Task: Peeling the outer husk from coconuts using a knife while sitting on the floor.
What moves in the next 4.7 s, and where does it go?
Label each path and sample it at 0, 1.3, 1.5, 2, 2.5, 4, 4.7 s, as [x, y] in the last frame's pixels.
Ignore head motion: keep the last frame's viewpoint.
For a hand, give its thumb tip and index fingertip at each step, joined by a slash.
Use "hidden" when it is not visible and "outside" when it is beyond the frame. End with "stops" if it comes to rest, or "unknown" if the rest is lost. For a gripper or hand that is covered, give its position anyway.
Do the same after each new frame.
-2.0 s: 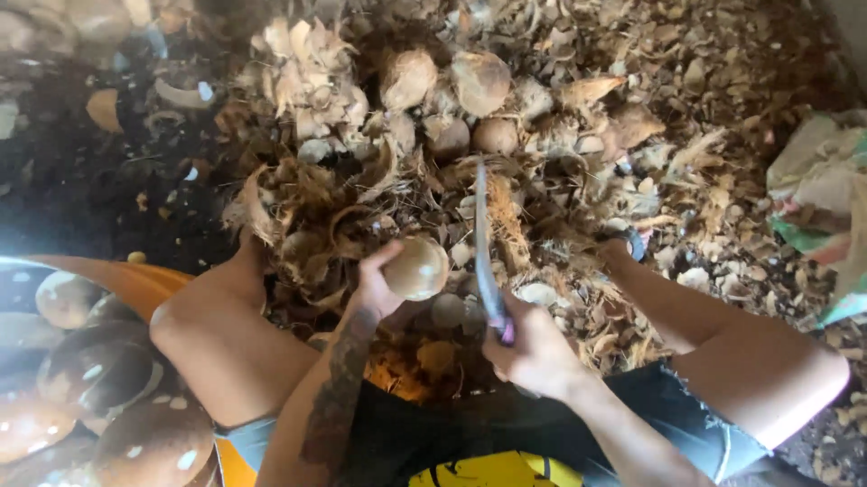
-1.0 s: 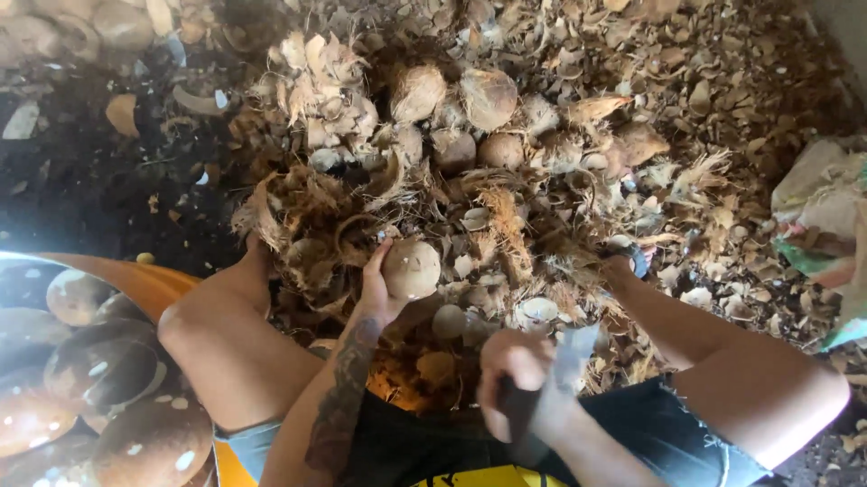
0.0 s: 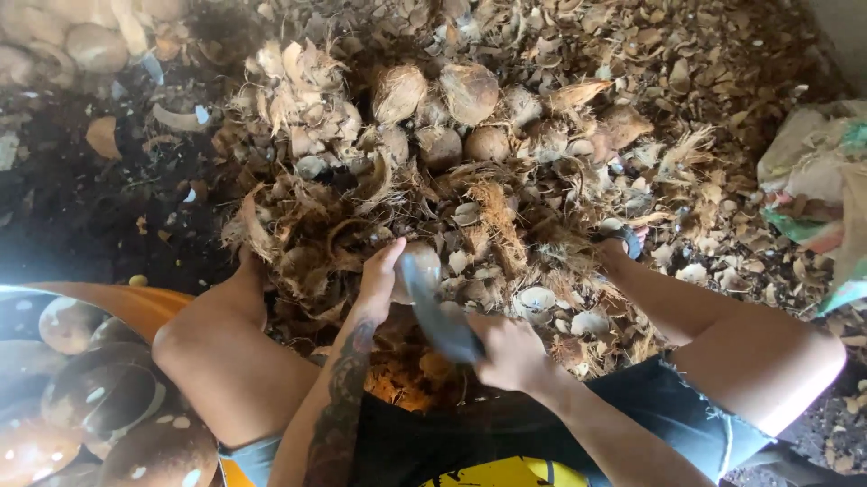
curved knife with purple and black handle: [439, 319] [478, 307] [437, 305] [433, 308] [467, 330] [444, 310] [475, 311]
left hand: [407, 235]/[408, 244] [401, 245]/[413, 247] [387, 239]/[408, 247] [400, 236]/[402, 246] [406, 254]/[415, 257] [421, 250]/[412, 263] [422, 250]/[418, 255]
right hand: [485, 360]/[474, 345] [468, 349]/[467, 342] [461, 358]/[455, 321] [466, 352]/[453, 326] [467, 349]/[470, 345] [467, 354]/[467, 343] [477, 345]/[474, 336]

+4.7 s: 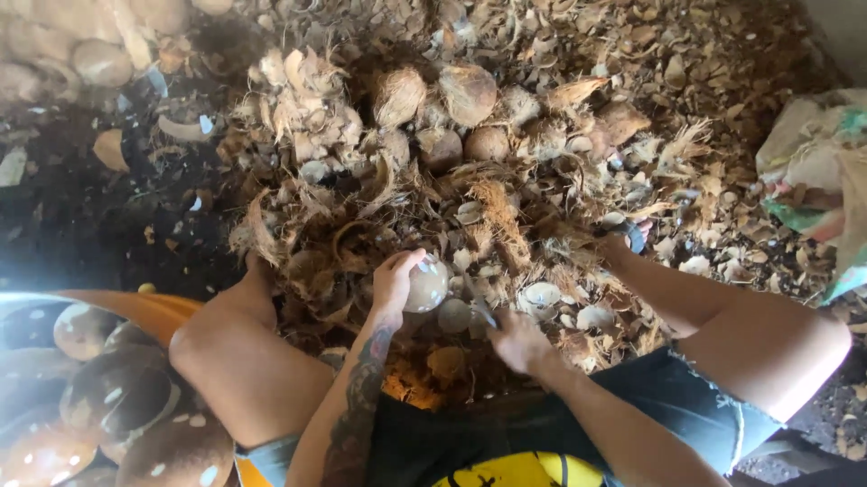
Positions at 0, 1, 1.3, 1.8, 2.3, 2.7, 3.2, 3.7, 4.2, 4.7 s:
curved knife with purple and black handle: [481, 308] [460, 304] [471, 291] [463, 308] [454, 314] [495, 282] [452, 326] [461, 298] [482, 269] [486, 306]
left hand: [427, 249]/[424, 255] [411, 246]/[421, 250] [404, 249]/[423, 247] [413, 241]/[419, 252] [412, 239]/[413, 247] [423, 252]/[440, 264] [420, 258]/[428, 267] [419, 252]/[431, 261] [426, 254]/[430, 261] [395, 233]/[410, 232]
right hand: [484, 342]/[481, 333] [489, 335]/[483, 331] [481, 335]/[479, 318] [475, 340]/[472, 328] [471, 339]/[471, 331] [477, 324]/[487, 331] [466, 349]/[464, 337] [483, 332]/[483, 323] [491, 308]/[502, 281] [417, 247]/[441, 234]

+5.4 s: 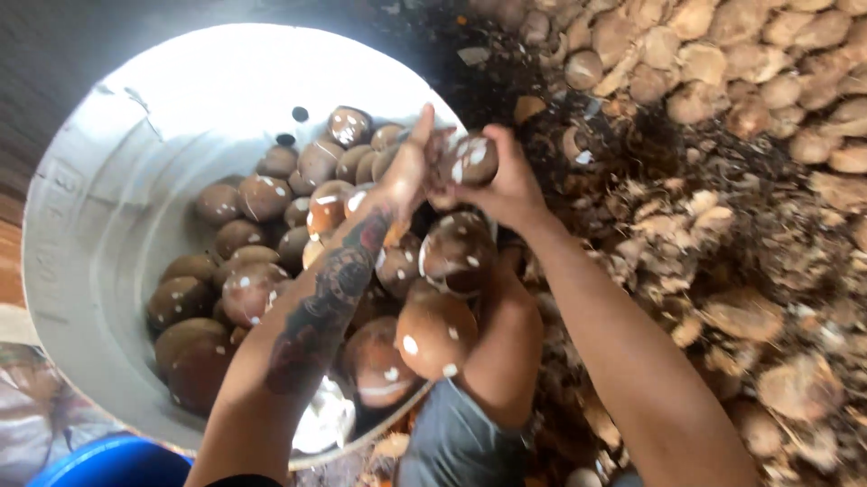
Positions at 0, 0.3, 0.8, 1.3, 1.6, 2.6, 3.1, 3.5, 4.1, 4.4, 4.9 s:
small peeled coconut with white spots: [467, 161] [453, 187] [419, 180] [383, 172] stops
large brown coconut: hidden hidden hidden hidden hidden hidden hidden hidden [653, 396] [657, 399] [674, 389]
left hand: [432, 99]/[462, 126] [448, 137]/[447, 154] [538, 108]/[528, 140] [643, 381]/[621, 375] [638, 377]/[627, 372] [648, 406]/[646, 401] [651, 430]/[676, 401] [654, 438]/[697, 398] [645, 429]/[685, 388] [651, 435]/[685, 395] [689, 402]/[688, 356]
right hand: [441, 193]/[481, 131] [449, 206]/[465, 155] [565, 215]/[576, 188] outside outside outside outside outside outside outside outside

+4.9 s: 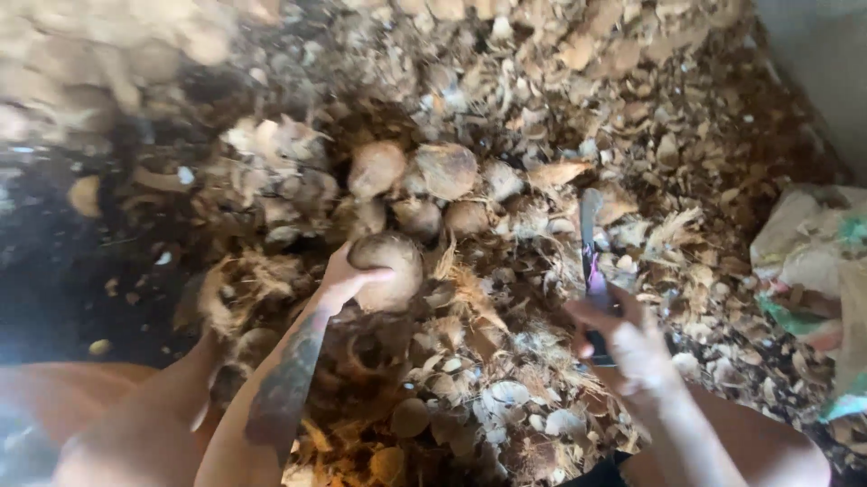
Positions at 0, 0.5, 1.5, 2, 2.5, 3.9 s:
curved knife with purple and black handle: [593, 271] [460, 389] [478, 398] [447, 456] [422, 407] [452, 414]
large brown coconut: [386, 271] [352, 334] [370, 350] [366, 351] [358, 352] [355, 359]
left hand: [393, 273]/[375, 236] [310, 337]/[337, 287] [309, 329]/[350, 312] [318, 339]/[354, 319] [312, 338]/[347, 322] [298, 342]/[353, 316]
right hand: [570, 308]/[581, 320] [418, 404]/[425, 401] [431, 434]/[429, 445] [438, 480]/outside [444, 454]/[439, 472] [461, 473]/[455, 474]

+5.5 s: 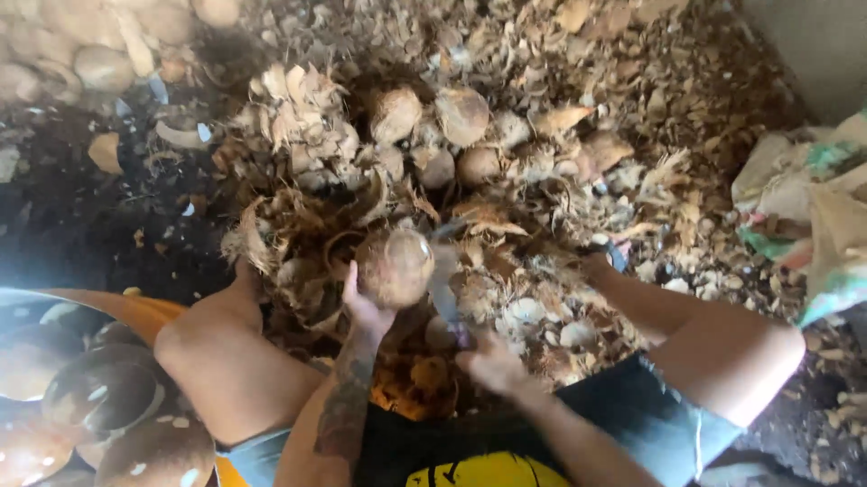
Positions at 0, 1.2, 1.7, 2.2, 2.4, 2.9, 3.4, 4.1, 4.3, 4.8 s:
curved knife with purple and black handle: [448, 304] [486, 341] [474, 318] [636, 422] [492, 335] [450, 302] [599, 368] [465, 337] [485, 281] [485, 322]
left hand: [354, 260]/[383, 242] [359, 246]/[396, 241] [371, 257]/[399, 242] [365, 259]/[386, 240] [363, 260]/[391, 242] [350, 257]/[379, 236] [369, 256]/[394, 250] [352, 257]/[384, 237] [351, 256]/[395, 236] [369, 260]/[399, 247]
right hand: [470, 350]/[463, 349] [477, 356]/[471, 356] [483, 350]/[470, 346] [487, 350]/[487, 353] [479, 358]/[476, 363] [466, 356]/[464, 363] [460, 316]/[462, 323] [471, 361]/[472, 345] [503, 348]/[494, 357] [496, 361]/[489, 364]

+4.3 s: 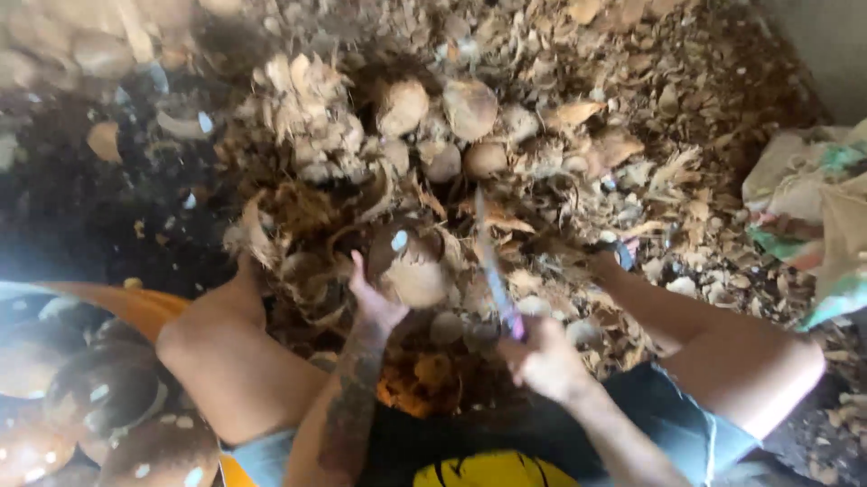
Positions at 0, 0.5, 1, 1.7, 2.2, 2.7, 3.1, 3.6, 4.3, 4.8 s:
curved knife with purple and black handle: [496, 281] [493, 322] [471, 324] [491, 320] [480, 339] [471, 303] [623, 320] [507, 300] [478, 316] [501, 347]
large brown coconut: [409, 265] [416, 271] [402, 262] [404, 267] [401, 269] [406, 263] [397, 273] [414, 287] [415, 282] [411, 267]
left hand: [359, 252]/[405, 232] [378, 255]/[408, 243] [364, 254]/[389, 240] [360, 251]/[405, 235] [360, 253]/[393, 235] [362, 255]/[392, 243] [356, 253]/[392, 243] [374, 253]/[412, 250] [377, 258]/[421, 254] [365, 257]/[400, 242]
right hand: [512, 350]/[504, 358] [503, 362]/[497, 364] [476, 362]/[475, 339] [503, 365]/[495, 378] [475, 364]/[478, 367] [493, 361]/[495, 364] [523, 370]/[526, 376] [506, 355]/[513, 364] [506, 377]/[507, 378] [492, 367]/[492, 376]

